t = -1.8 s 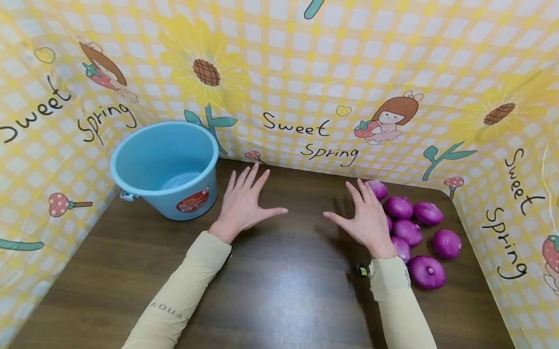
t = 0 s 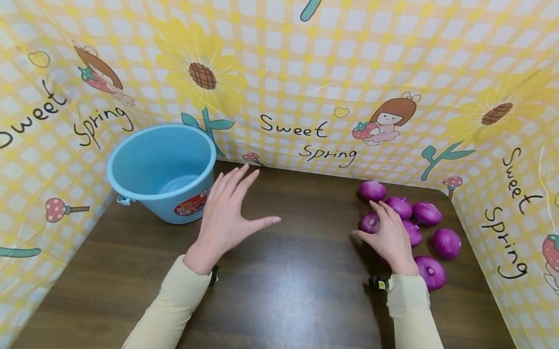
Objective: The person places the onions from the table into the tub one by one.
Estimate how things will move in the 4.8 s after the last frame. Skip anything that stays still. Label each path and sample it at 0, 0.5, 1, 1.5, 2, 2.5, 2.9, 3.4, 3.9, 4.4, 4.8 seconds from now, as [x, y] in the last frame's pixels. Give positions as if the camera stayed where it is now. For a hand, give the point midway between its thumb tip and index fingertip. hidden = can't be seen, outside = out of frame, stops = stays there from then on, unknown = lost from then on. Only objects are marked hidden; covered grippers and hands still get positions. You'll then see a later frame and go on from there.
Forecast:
blue plastic tub: [163, 174] [163, 174] [163, 174] [163, 174] [163, 174] [164, 173] [166, 173] [174, 173] [192, 175] [212, 179] [228, 183]
left hand: [259, 195] [239, 187] [206, 179] [179, 178] [148, 180] [148, 185] [149, 194] [156, 193] [167, 195] [184, 201] [197, 205]

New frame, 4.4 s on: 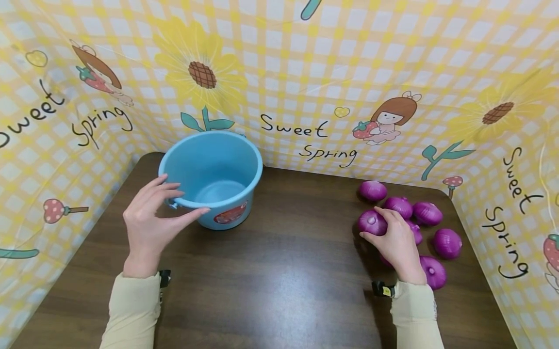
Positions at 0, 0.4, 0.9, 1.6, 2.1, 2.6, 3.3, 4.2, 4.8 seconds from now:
blue plastic tub: [212, 179] [228, 184] [248, 193] [283, 212] [294, 225] [300, 245] [299, 246] [301, 239] [301, 239]
purple onion: [372, 224] [372, 224] [371, 224] [369, 224] [368, 225] [368, 225] [368, 225] [367, 222] [365, 210]
left hand: [184, 201] [197, 206] [214, 215] [243, 236] [251, 251] [251, 269] [255, 266] [257, 263] [256, 260]
right hand: [358, 220] [358, 220] [358, 220] [355, 219] [355, 219] [354, 219] [354, 220] [351, 217] [353, 207]

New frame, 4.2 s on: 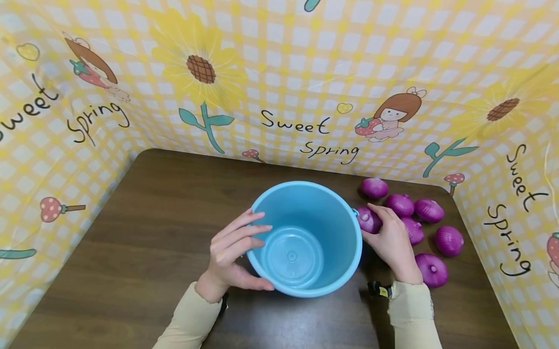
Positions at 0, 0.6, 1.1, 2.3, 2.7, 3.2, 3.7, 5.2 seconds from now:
purple onion: [369, 220] [368, 208] [373, 196] [369, 188] [364, 191] [349, 197] [332, 206] [303, 256]
right hand: [352, 215] [355, 205] [361, 193] [357, 188] [351, 191] [339, 197] [322, 205] [331, 203]

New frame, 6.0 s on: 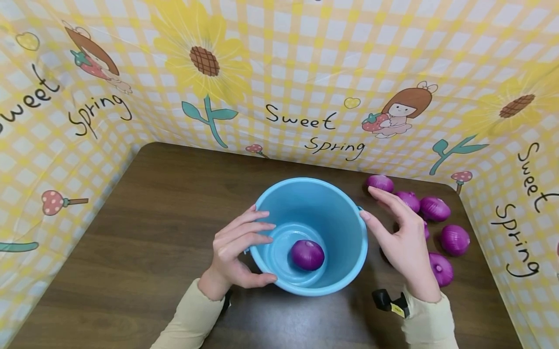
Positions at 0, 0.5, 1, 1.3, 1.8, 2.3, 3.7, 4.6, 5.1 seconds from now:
right hand: [354, 201] [359, 205] [367, 209] [370, 209] [378, 209] [384, 214] [385, 235] [383, 242] [383, 242]

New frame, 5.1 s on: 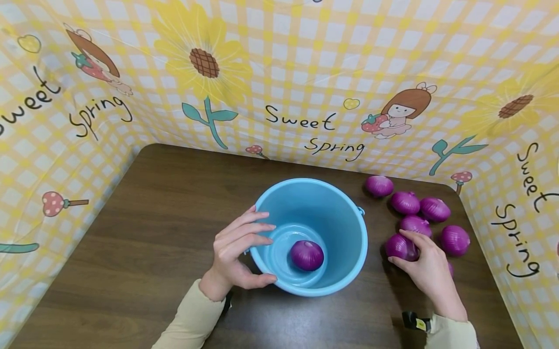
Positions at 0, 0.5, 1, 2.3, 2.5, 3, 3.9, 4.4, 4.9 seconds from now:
purple onion: [401, 248] [401, 248] [398, 246] [391, 237] [390, 236] [388, 231] [385, 224] [389, 219] [393, 215]
right hand: [383, 242] [384, 241] [382, 239] [376, 232] [375, 232] [373, 226] [373, 221] [377, 218] [382, 215]

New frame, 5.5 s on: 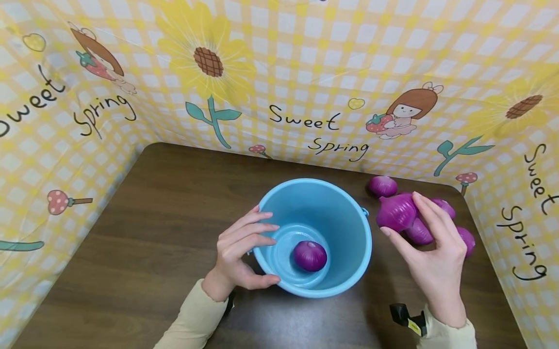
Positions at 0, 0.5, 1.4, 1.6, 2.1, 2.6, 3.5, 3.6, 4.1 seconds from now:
purple onion: [397, 212] [390, 208] [370, 206] [366, 208] [354, 211] [345, 215] [289, 234] stops
right hand: [386, 211] [382, 210] [363, 207] [360, 209] [344, 209] [336, 216] [335, 214] [336, 214] [345, 215]

